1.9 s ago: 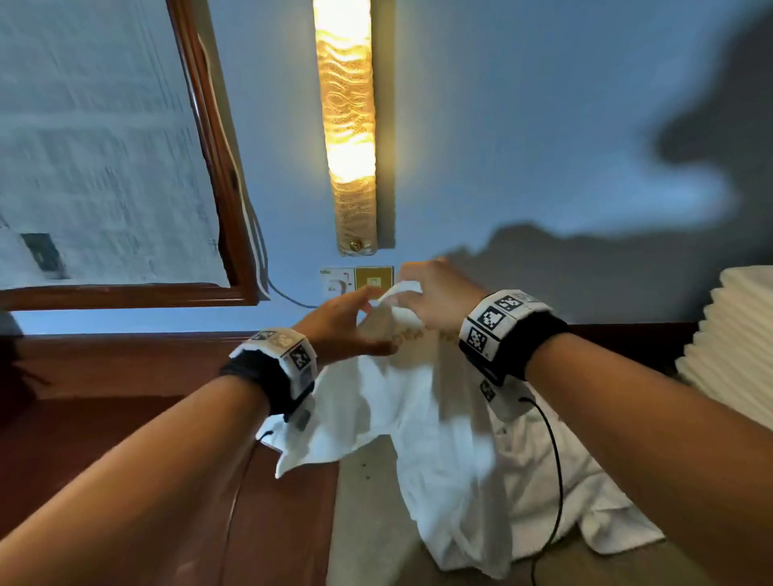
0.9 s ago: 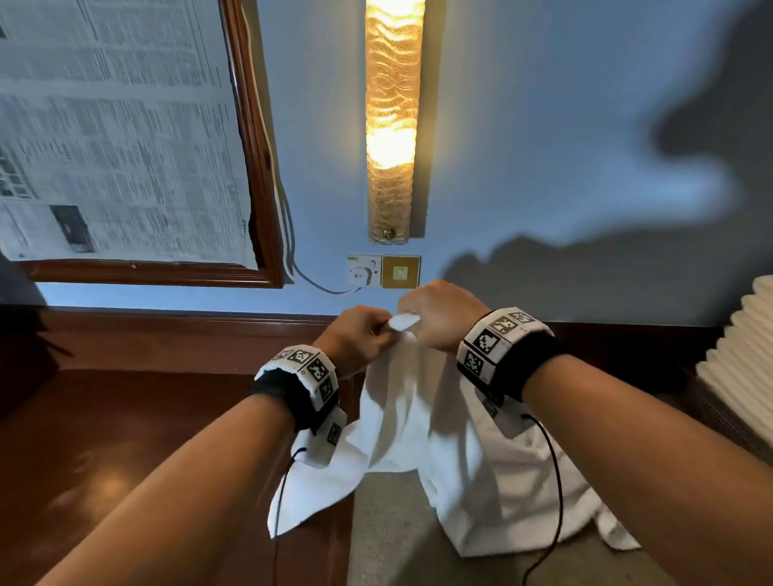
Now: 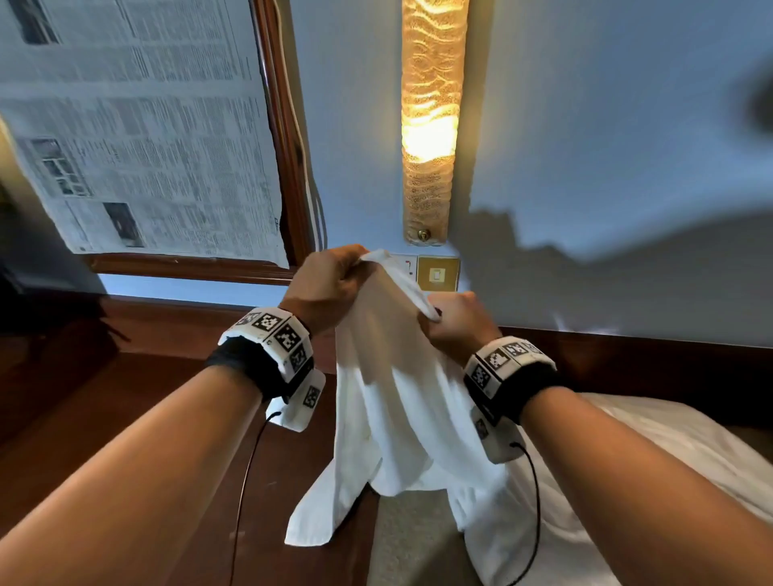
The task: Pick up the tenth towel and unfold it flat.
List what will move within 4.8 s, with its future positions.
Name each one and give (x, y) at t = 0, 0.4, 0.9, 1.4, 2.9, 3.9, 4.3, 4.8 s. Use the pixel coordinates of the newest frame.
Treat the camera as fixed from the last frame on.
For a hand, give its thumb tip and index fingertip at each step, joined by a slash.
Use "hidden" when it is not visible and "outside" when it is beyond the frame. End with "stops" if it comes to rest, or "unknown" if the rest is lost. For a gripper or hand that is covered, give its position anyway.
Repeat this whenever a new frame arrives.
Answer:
white hotel towel with gold lettering: (417, 417) (367, 405) (211, 440) (293, 464) outside outside outside outside
left hand: (371, 263)/(375, 272) (255, 248)/(270, 258) (212, 297)/(212, 326) (199, 327)/(232, 349) (110, 372)/(88, 433) outside outside outside
right hand: (425, 317)/(441, 329) (465, 316)/(457, 308) (241, 324)/(249, 333) (437, 472)/(430, 445) (130, 433)/(190, 458) outside outside outside

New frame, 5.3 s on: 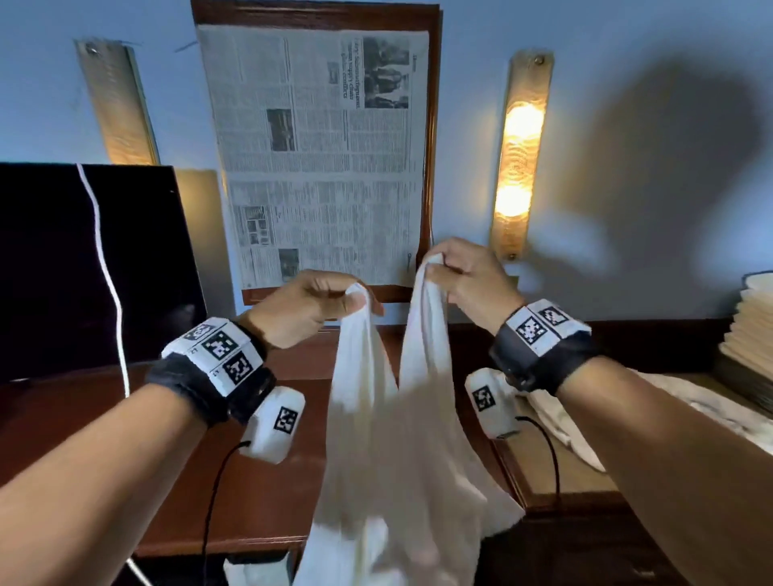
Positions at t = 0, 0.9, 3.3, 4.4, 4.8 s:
white hotel towel with gold lettering: (396, 459) (369, 379) (384, 435) (446, 443) (386, 437)
left hand: (366, 296)/(377, 309) (349, 215)/(369, 215) (316, 285)/(327, 295) (426, 314)/(430, 327) (361, 291)/(360, 303)
right hand: (428, 270)/(422, 268) (364, 201)/(349, 184) (540, 457)/(537, 458) (434, 355)/(440, 369) (485, 501)/(499, 518)

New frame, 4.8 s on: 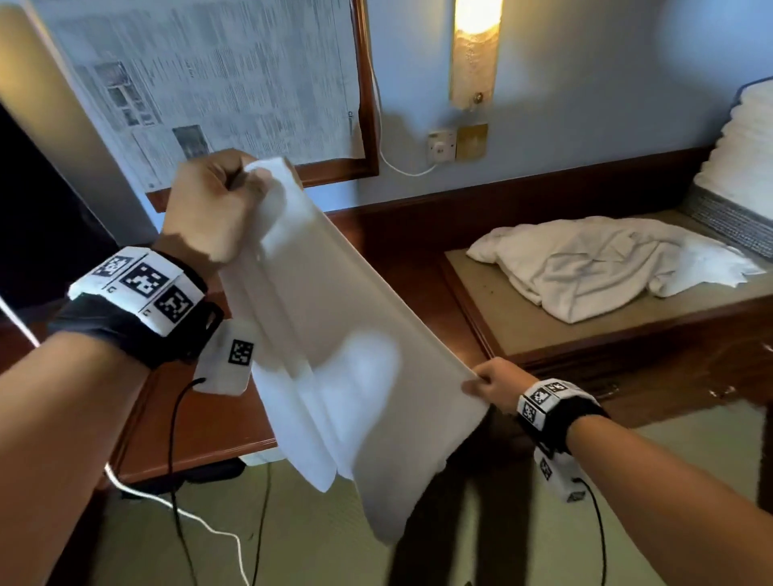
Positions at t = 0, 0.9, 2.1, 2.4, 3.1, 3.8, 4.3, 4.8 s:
white hotel towel with gold lettering: (344, 350) (312, 400) (457, 350) (444, 353) (408, 299) (396, 387) (350, 429) (339, 447)
left hand: (263, 171)/(269, 189) (314, 238)/(328, 243) (401, 259)/(407, 270) (429, 224)/(426, 226) (313, 352)/(311, 362) (280, 399)/(249, 404) (196, 373)/(202, 376) (90, 434)/(115, 436)
right hand: (461, 384)/(476, 396) (338, 246)/(332, 241) (449, 213)/(438, 210) (433, 243)/(456, 250) (428, 125)/(428, 120) (482, 252)/(488, 253) (486, 346)/(477, 346) (530, 348)/(527, 344)

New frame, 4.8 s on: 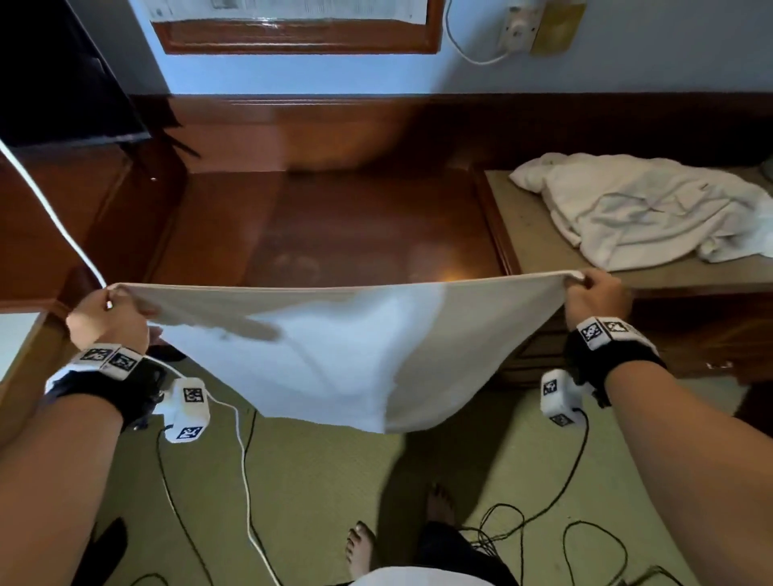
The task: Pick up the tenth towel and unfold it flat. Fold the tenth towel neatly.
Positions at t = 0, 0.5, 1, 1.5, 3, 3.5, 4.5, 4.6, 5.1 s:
white hotel towel with gold lettering: (356, 348) (340, 333) (340, 220) (353, 249) (351, 236) (344, 233) (346, 242) (347, 240) (349, 235)
left hand: (99, 289)/(125, 296) (107, 272)/(127, 261) (148, 143)/(164, 137) (302, 257)/(286, 240) (309, 258)/(291, 241) (298, 296)/(286, 284) (255, 352)/(277, 320) (252, 328)/(267, 318) (244, 266)/(236, 273)
right hand: (575, 286)/(572, 281) (559, 257)/(550, 247) (503, 133)/(501, 123) (419, 247)/(431, 229) (412, 254)/(426, 235) (427, 280)/(442, 261) (469, 319)/(458, 310) (466, 306)/(462, 306) (472, 257)/(469, 264)

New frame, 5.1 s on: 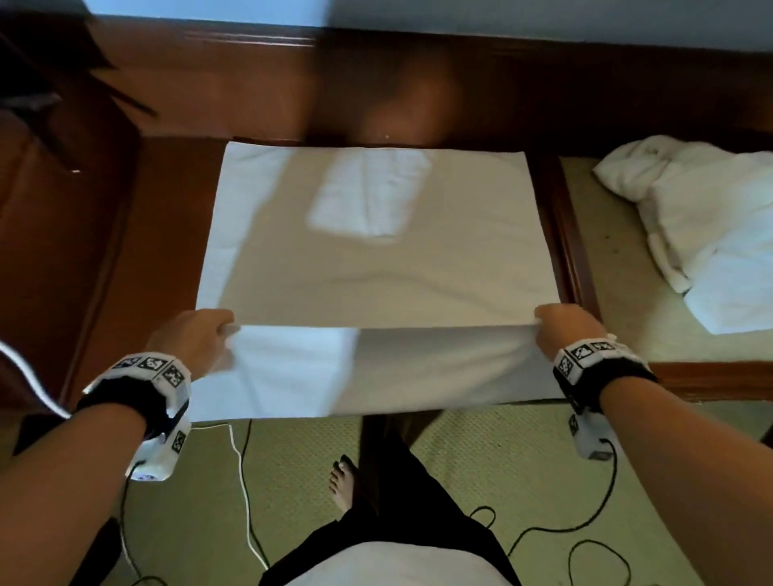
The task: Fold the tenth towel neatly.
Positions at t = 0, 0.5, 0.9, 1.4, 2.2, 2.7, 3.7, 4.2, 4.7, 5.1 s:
white hotel towel with gold lettering: (378, 284) (379, 247) (379, 249) (377, 266) (375, 263) (375, 268) (378, 295) (380, 272) (383, 283) (376, 315)
left hand: (224, 326)/(212, 345) (233, 234)/(235, 245) (303, 313)/(290, 281) (353, 345)/(341, 309) (329, 315)/(328, 280) (323, 331)/(308, 295) (312, 212)/(303, 184) (305, 186)/(301, 180) (273, 210)/(269, 210) (273, 348)/(268, 343)
right hand: (553, 325)/(543, 329) (528, 239)/(516, 243) (470, 297)/(482, 268) (375, 346)/(376, 308) (428, 317)/(435, 279) (426, 316)/(432, 276) (465, 208)/(458, 191) (470, 182)/(475, 175) (492, 189)/(497, 192) (512, 327)/(517, 320)

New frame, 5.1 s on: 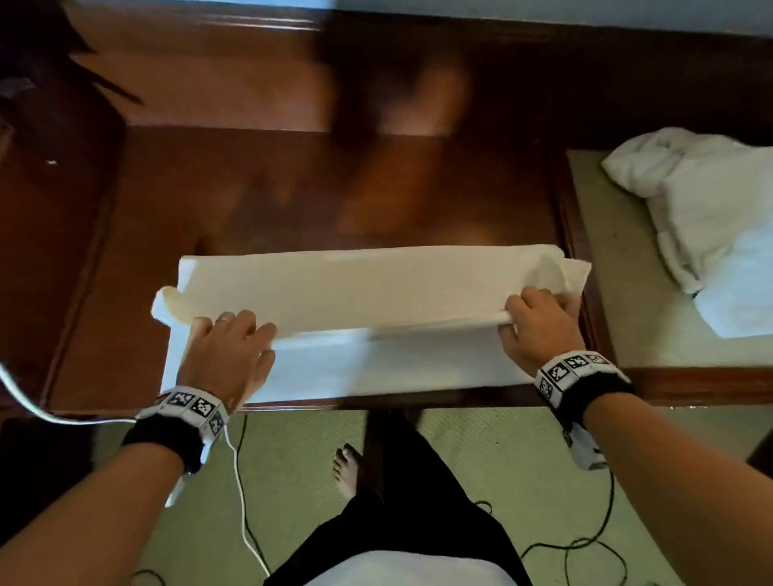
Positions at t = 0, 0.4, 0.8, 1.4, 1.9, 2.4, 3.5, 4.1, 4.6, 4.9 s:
white hotel towel with gold lettering: (368, 317) (371, 328) (371, 292) (380, 294) (370, 301) (353, 306) (351, 312) (481, 226) (438, 260) (444, 270)
left hand: (260, 351)/(255, 345) (285, 406)/(297, 360) (283, 364)/(301, 325) (193, 363)/(219, 321) (306, 342)/(297, 305) (377, 327)/(363, 288) (362, 334)/(347, 295) (373, 300)/(357, 287) (339, 283)/(335, 276) (330, 319)/(343, 292)
right hand: (511, 330)/(518, 322) (521, 400)/(507, 364) (519, 355)/(501, 319) (445, 352)/(425, 321) (397, 347)/(394, 310) (436, 316)/(437, 281) (525, 311)/(533, 312) (624, 101)/(637, 92) (441, 282)/(446, 255) (428, 355)/(416, 332)

